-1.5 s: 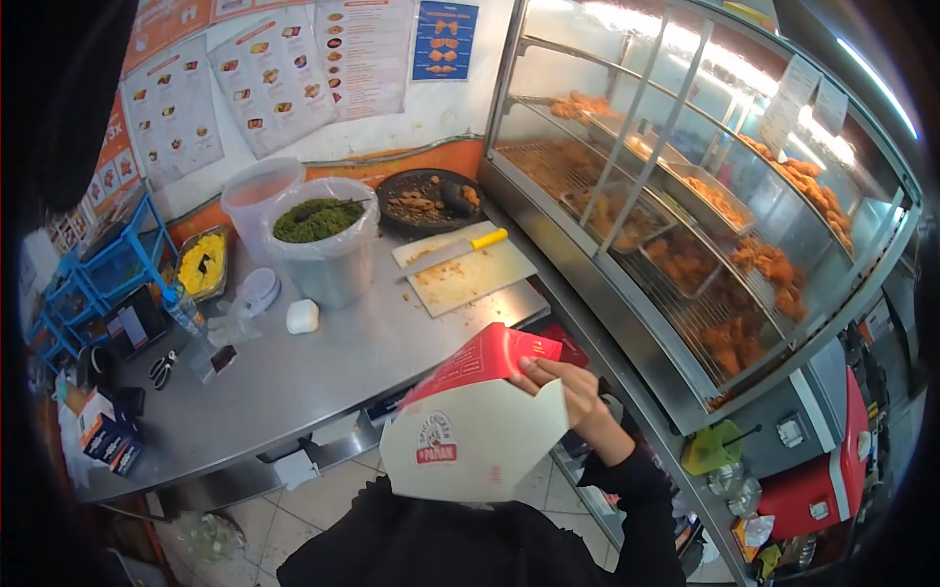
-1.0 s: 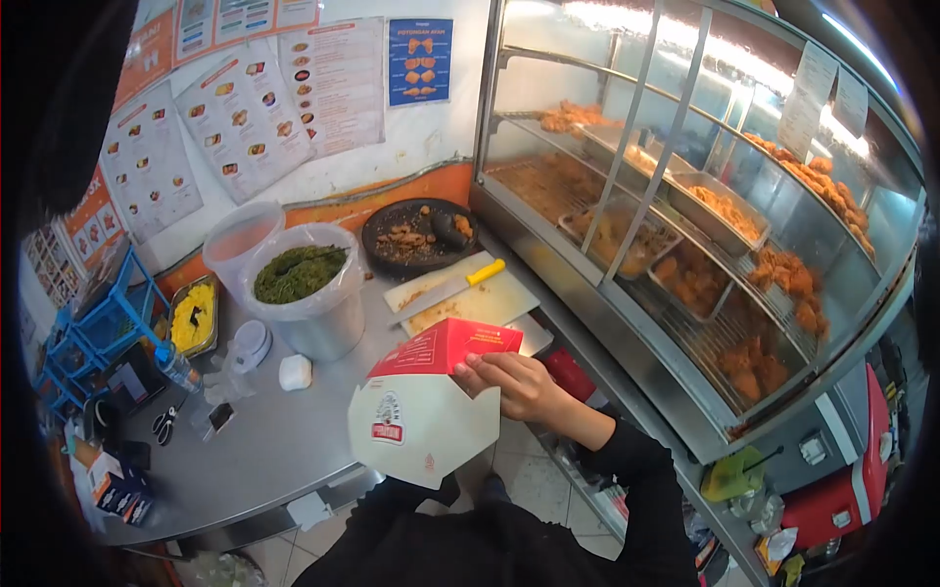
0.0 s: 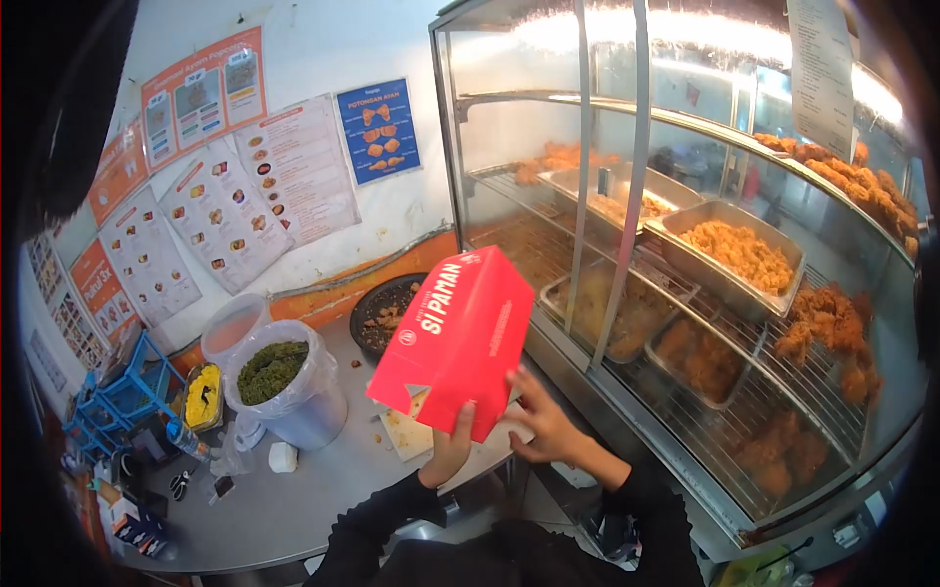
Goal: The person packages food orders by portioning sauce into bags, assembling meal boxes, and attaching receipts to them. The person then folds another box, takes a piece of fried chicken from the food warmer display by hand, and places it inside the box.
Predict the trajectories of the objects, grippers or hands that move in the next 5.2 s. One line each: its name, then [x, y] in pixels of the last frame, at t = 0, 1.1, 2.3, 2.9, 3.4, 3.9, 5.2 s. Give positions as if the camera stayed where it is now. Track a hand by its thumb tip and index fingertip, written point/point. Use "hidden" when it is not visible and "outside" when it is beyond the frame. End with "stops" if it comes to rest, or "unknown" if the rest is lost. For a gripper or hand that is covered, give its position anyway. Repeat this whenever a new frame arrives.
red and white meal box: [455, 345] [341, 442] [240, 499] [212, 537] [190, 524] [195, 507] [203, 500]
white wrapped rice portion: [282, 456] [282, 456] [282, 456] [282, 456] [282, 456] [282, 456] [259, 446]
left hand: [471, 411]/[476, 400] [340, 471]/[348, 451] [252, 516]/[245, 502] [182, 541]/[176, 522] [208, 558]/[206, 549] [213, 542]/[210, 531] [273, 453]/[252, 449]
right hand: [514, 428]/[507, 406] [382, 491]/[358, 478] [226, 523]/[213, 516] [239, 551]/[225, 519] [237, 444]/[241, 441] [244, 435]/[241, 446] [442, 306]/[447, 295]

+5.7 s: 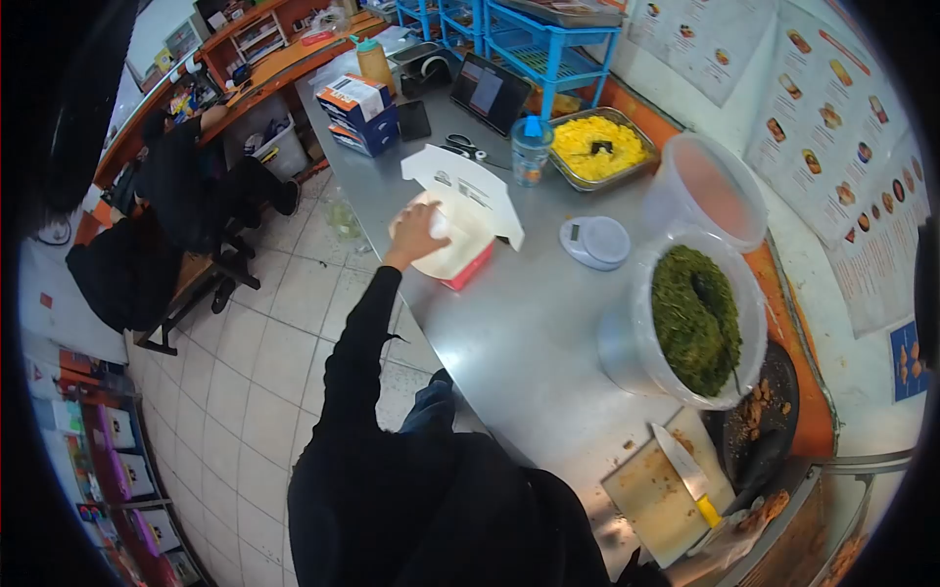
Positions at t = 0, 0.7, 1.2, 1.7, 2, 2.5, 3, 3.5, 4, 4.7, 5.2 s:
small fried chicken drumstick: [765, 512] [457, 246] [449, 253] [449, 253] [449, 253] [449, 253] [449, 253] [449, 253] [445, 247] [463, 234] [462, 239]
short paper receipt: hidden hidden hidden hidden hidden hidden hidden [273, 256] [302, 195] [376, 132] [382, 122]
left hand: [446, 242]/[437, 205] [415, 225]/[419, 209] [434, 214]/[440, 200] unknown
right hand: [753, 516]/[763, 509] [461, 248]/[449, 241] [578, 486]/[566, 463] unknown

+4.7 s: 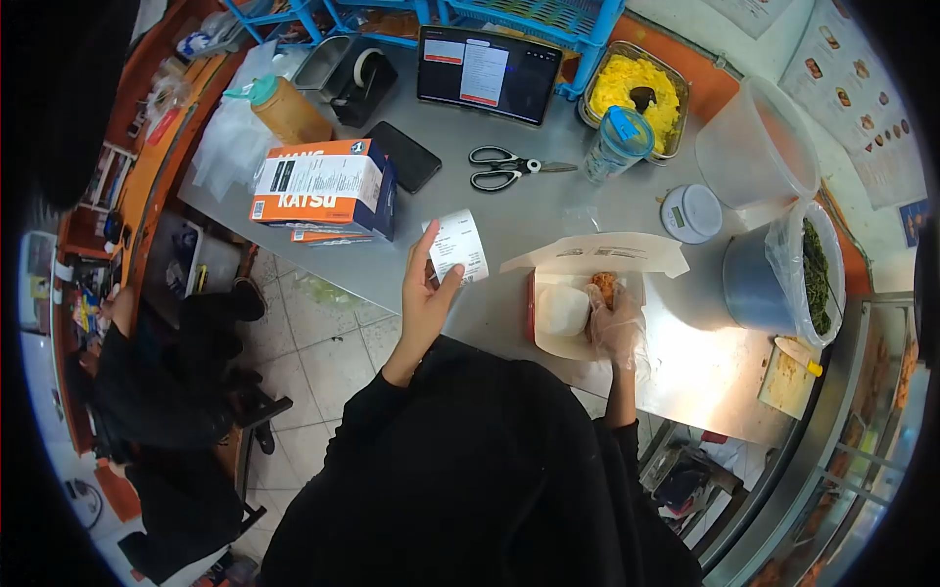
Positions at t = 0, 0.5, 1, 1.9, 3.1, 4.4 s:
small fried chicken drumstick: [604, 291] [628, 309] [630, 333] [661, 337] [672, 383] [736, 451]
short paper receipt: [457, 247] [450, 222] [467, 226] [473, 225] [498, 209] [766, 431]
left hand: [461, 269]/[440, 223] [451, 242]/[439, 199] [467, 242]/[460, 198] [475, 241]/[471, 199] [494, 217]/[490, 175] [750, 433]/[769, 403]
right hand: [601, 288]/[615, 290] [649, 305]/[625, 291] [650, 319]/[636, 305] [687, 329]/[678, 307] [694, 388]/[695, 361] [758, 460]/[751, 455]

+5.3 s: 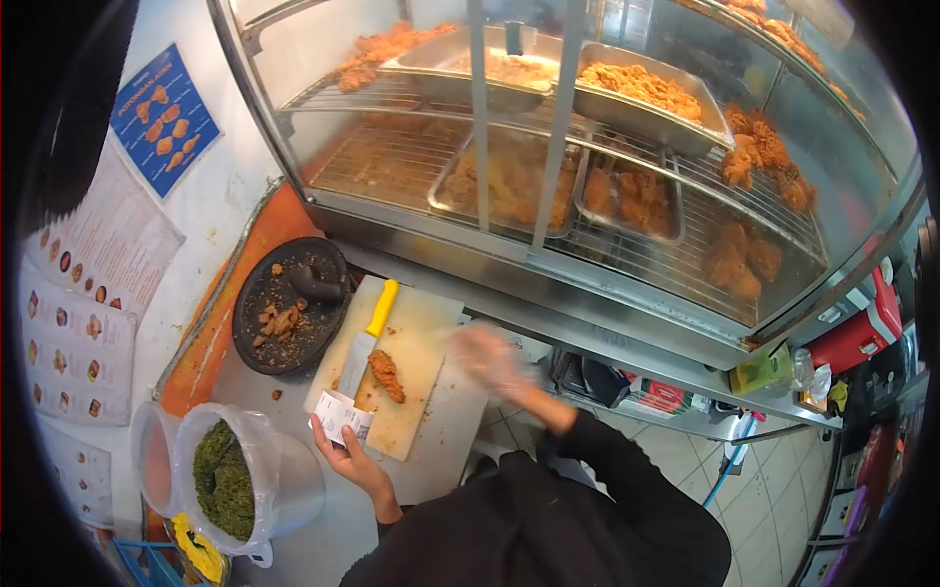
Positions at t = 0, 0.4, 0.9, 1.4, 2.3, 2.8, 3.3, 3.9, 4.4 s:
short paper receipt: [342, 420] [481, 315] [560, 277] [585, 254] [567, 258] [577, 255] [577, 261] [577, 269] hidden
sliding glass warmer door: [705, 161] [680, 179] [699, 162] [653, 108] stops
large fried chicken drumstick: hidden hidden hidden hidden [682, 208] [713, 255] [708, 270] [710, 279] [719, 281]
left hand: [345, 429]/[316, 414] [486, 330]/[452, 309] [568, 292]/[539, 267] [590, 275]/[567, 243] [567, 273]/[546, 242] [578, 269]/[558, 239] unknown
right hand: [467, 346]/[467, 338] [778, 303]/[788, 306] [731, 284]/[747, 272] [668, 196]/[662, 200] [694, 175]/[680, 183] [720, 217]/[707, 224] [732, 231]/[704, 237] [730, 273]/[716, 253] [723, 294]/[726, 255]

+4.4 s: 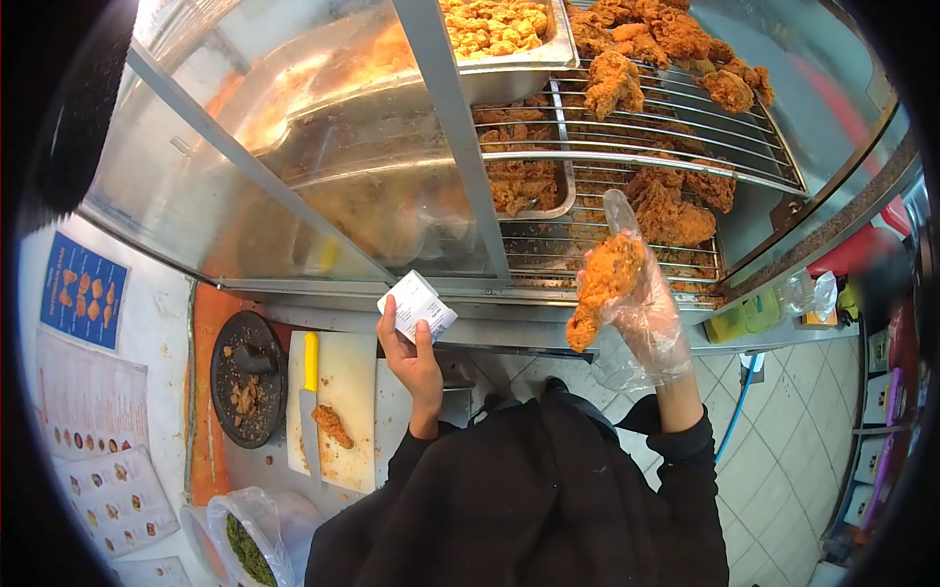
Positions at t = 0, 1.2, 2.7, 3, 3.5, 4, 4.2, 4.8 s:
short paper receipt: hidden [417, 302] [431, 297] [430, 297] [432, 297] [445, 297] [450, 298] [458, 302]
large fried chicken drumstick: [605, 286] [588, 284] [602, 299] [607, 295] [622, 303] [632, 312] [635, 318] [640, 330]
right hand: [608, 314]/[619, 233] [598, 322]/[603, 241] [580, 323]/[611, 265] [602, 306]/[608, 260] [632, 295]/[626, 262] [650, 301]/[634, 271] [654, 303]/[632, 282] [661, 310]/[640, 288]

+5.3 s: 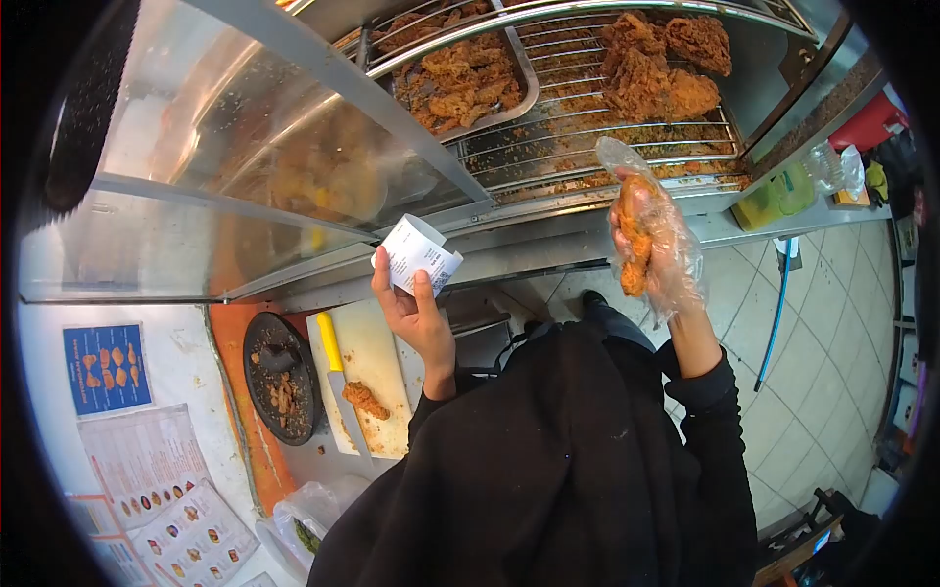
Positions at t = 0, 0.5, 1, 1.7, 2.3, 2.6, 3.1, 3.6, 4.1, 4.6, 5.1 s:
small fried chicken drumstick: [364, 399] [364, 399] [364, 399] [364, 399] [364, 399] [364, 399] [364, 399] [379, 447] outside stops
short paper receipt: [417, 255] [386, 280] [356, 320] [349, 371] [411, 414] [423, 485] outside outside outside outside outside
sliding glass warmer door: [264, 147] [264, 147] [288, 166] [320, 147] [329, 99] [375, 109] [330, 285] hidden hidden hidden hidden
large fried chicken drumstick: [636, 230] [578, 213] [526, 237] hidden hidden hidden hidden hidden hidden hidden hidden
left hand: [419, 273]/[380, 248] [391, 297]/[352, 278] [364, 335]/[327, 321] [360, 382]/[325, 373] [424, 421]/[388, 421] [435, 487]/[404, 489] outside outside outside outside outside
right hand: [645, 184]/[616, 173] [606, 178]/[564, 159] [552, 199]/[503, 181] [511, 54]/[502, 42] [464, 145]/[463, 119] [601, 128]/[596, 89] [360, 419]/[332, 406] [368, 463]/[374, 449] outside outside outside

